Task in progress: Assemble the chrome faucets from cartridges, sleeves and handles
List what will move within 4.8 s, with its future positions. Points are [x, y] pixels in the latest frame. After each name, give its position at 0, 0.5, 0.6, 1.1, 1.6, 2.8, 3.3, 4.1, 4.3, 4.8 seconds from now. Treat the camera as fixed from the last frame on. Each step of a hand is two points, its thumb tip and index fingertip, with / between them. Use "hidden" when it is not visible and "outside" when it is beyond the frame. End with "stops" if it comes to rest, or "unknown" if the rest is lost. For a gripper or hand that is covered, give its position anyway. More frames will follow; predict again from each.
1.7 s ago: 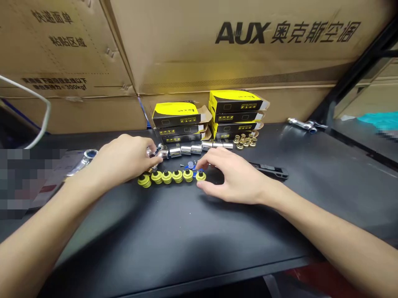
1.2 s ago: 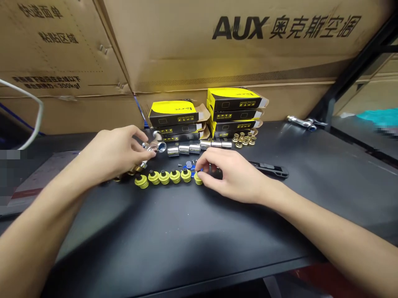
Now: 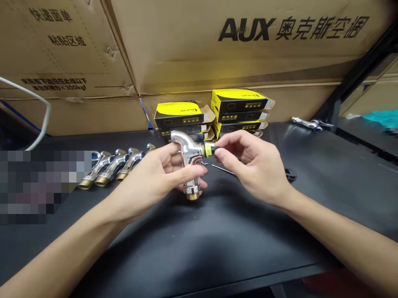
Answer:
chrome faucet body: [190, 157] [185, 161] [179, 155] [160, 149] [156, 145] [171, 152] stops
yellow valve cartridge: [208, 150] [205, 158] [197, 152] [179, 151] hidden [189, 151] [187, 151] [195, 157] [195, 156] hidden
chrome lever handle: [233, 147] [233, 147] [233, 147] [233, 147] [234, 147] [221, 149] [222, 148] [214, 150] [214, 150] [208, 159]
left hand: [210, 172]/[204, 157] [214, 166]/[208, 160] [206, 157]/[200, 154] [186, 140]/[184, 150] [183, 136]/[181, 150] [202, 153]/[191, 148] [203, 158]/[188, 144] [192, 142]/[196, 152] [187, 142]/[197, 152] [186, 145]/[196, 156]
right hand: [216, 152]/[217, 151] [226, 134]/[223, 157] [228, 133]/[229, 147] [228, 145]/[228, 143] [232, 150]/[228, 146] [217, 162]/[209, 153] [217, 163]/[211, 154] [218, 164]/[208, 169] [219, 164]/[208, 171] [214, 178]/[219, 165]

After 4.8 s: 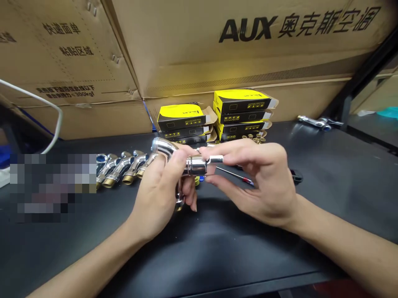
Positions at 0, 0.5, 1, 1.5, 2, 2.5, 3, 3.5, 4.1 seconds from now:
chrome faucet body: [170, 154] [187, 169] [188, 169] [186, 168] [186, 167] [142, 135] [139, 140] [140, 148] [154, 156]
chrome lever handle: [204, 164] [216, 171] [217, 171] [216, 169] [217, 168] [169, 127] [154, 126] [153, 126] [168, 135]
screwdriver with purple and red handle: [244, 179] hidden hidden hidden hidden [246, 180] [241, 134] [223, 152] [235, 143]
left hand: [186, 148]/[196, 158] [206, 177]/[204, 172] [216, 177]/[206, 172] [220, 181]/[200, 172] [217, 173]/[201, 171] [166, 127]/[159, 144] [150, 120]/[151, 134] [148, 121]/[152, 132] [170, 131]/[170, 137]
right hand: [214, 181]/[218, 168] [210, 162]/[220, 168] [210, 162]/[221, 164] [211, 163]/[227, 166] [210, 159]/[223, 165] [254, 186]/[256, 186] [233, 129]/[239, 129] [219, 153]/[228, 145] [233, 138]/[247, 130]

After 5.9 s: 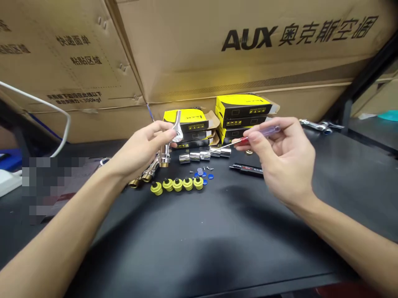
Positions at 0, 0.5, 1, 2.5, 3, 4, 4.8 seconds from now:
chrome faucet body: [165, 149] [180, 154] [180, 157] [179, 155] [176, 153] [164, 141] [168, 141]
chrome lever handle: [177, 132] [182, 137] [182, 139] [181, 140] [179, 138] [178, 138] [184, 143]
screwdriver with purple and red handle: [247, 139] [222, 127] [219, 130] [221, 146] [221, 148] [220, 154] [223, 166]
left hand: [179, 132]/[178, 133] [183, 137]/[183, 139] [185, 140]/[187, 141] [184, 146]/[181, 140] [184, 146]/[177, 139] [185, 149]/[176, 131] [188, 153]/[184, 139]
right hand: [249, 133]/[263, 130] [224, 122]/[238, 121] [222, 125]/[232, 122] [221, 152]/[236, 145] [223, 153]/[224, 157] [217, 155]/[221, 158] [209, 165]/[217, 169]

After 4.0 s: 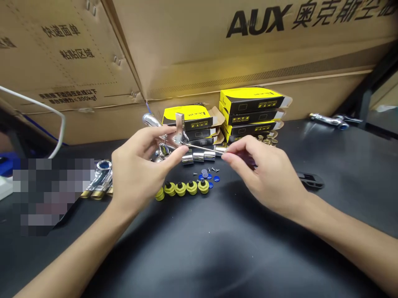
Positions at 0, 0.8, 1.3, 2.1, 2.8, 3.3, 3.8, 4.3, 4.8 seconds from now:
chrome faucet body: [163, 141] [168, 141] [168, 137] [160, 130] [165, 136] [167, 137] [168, 135] [149, 153] [146, 168]
chrome lever handle: [179, 137] [186, 143] [190, 146] [190, 148] [194, 152] [192, 142] [198, 137] [184, 150] [188, 163]
screwdriver with purple and red handle: [228, 155] [231, 168] [222, 172] [221, 171] [223, 171] [232, 161] [227, 154] [230, 159] [240, 170]
left hand: [187, 150]/[177, 130] [191, 154]/[186, 139] [190, 158]/[192, 141] [188, 159]/[192, 141] [189, 163]/[196, 144] [194, 155]/[187, 136] [186, 149]/[153, 107] [193, 162]/[196, 138] [193, 186]/[201, 170]
right hand: [225, 156]/[229, 159] [215, 168]/[224, 172] [212, 165]/[217, 184] [213, 165]/[218, 183] [213, 162]/[232, 191] [218, 157]/[232, 175] [220, 150]/[230, 176] [223, 159]/[227, 164] [225, 170]/[233, 185]

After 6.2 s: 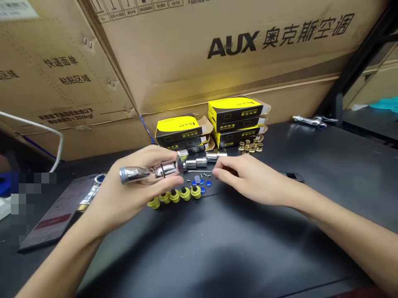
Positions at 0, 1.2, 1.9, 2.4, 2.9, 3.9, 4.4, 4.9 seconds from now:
chrome faucet body: [146, 173] [148, 154] [152, 150] [175, 175] [180, 182] [185, 190] [183, 189] [179, 193]
chrome lever handle: [177, 165] [162, 142] [123, 151] [144, 178] [147, 192] [153, 197] [151, 194] [140, 206]
screwdriver with purple and red handle: [223, 171] [226, 187] stops
brass spout nozzle: hidden [248, 150] [228, 143] [205, 168] [209, 173] [212, 182] stops
left hand: [184, 178]/[181, 161] [156, 147]/[158, 149] [166, 156]/[166, 160] [193, 185]/[193, 168] [196, 195]/[197, 170] [198, 201]/[203, 178] [200, 196]/[203, 174] [191, 192]/[188, 175]
right hand: [213, 172]/[222, 183] [249, 147]/[250, 150] [233, 145]/[236, 142] [209, 176]/[209, 166] [209, 168]/[212, 187] [206, 167]/[216, 202] [207, 165]/[220, 200] [209, 162]/[213, 206]

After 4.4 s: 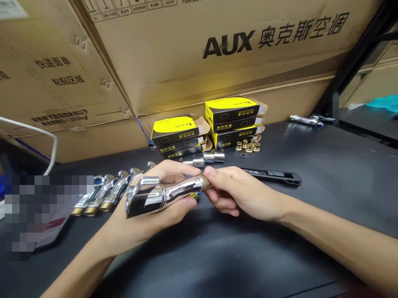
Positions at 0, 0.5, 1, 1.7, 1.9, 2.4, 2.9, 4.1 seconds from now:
chrome faucet body: [178, 191] [174, 196] [147, 158] [149, 176] [154, 177] [147, 157] [159, 153] [112, 147]
chrome lever handle: [144, 198] [133, 210] [118, 163] [155, 152] [156, 155] [158, 148] [180, 160] [130, 142]
brass spout nozzle: [205, 182] [205, 184] [172, 146] [157, 142] [152, 141] [141, 139] [149, 134] hidden
small blue cap: [206, 185] [206, 185] [206, 185] [206, 185] [206, 185] [205, 184] [198, 181] hidden
left hand: [195, 198]/[198, 176] [186, 195]/[183, 177] [165, 160]/[163, 140] [156, 153]/[160, 141] [160, 157]/[163, 153] [165, 154]/[161, 147] [184, 178]/[176, 155] [137, 149]/[112, 138]
right hand: [202, 167]/[215, 202] [203, 164]/[209, 209] [223, 195]/[240, 195] [220, 183]/[230, 183] [223, 189]/[236, 187] [206, 187]/[207, 185] [199, 181]/[202, 184] [200, 177]/[207, 187]

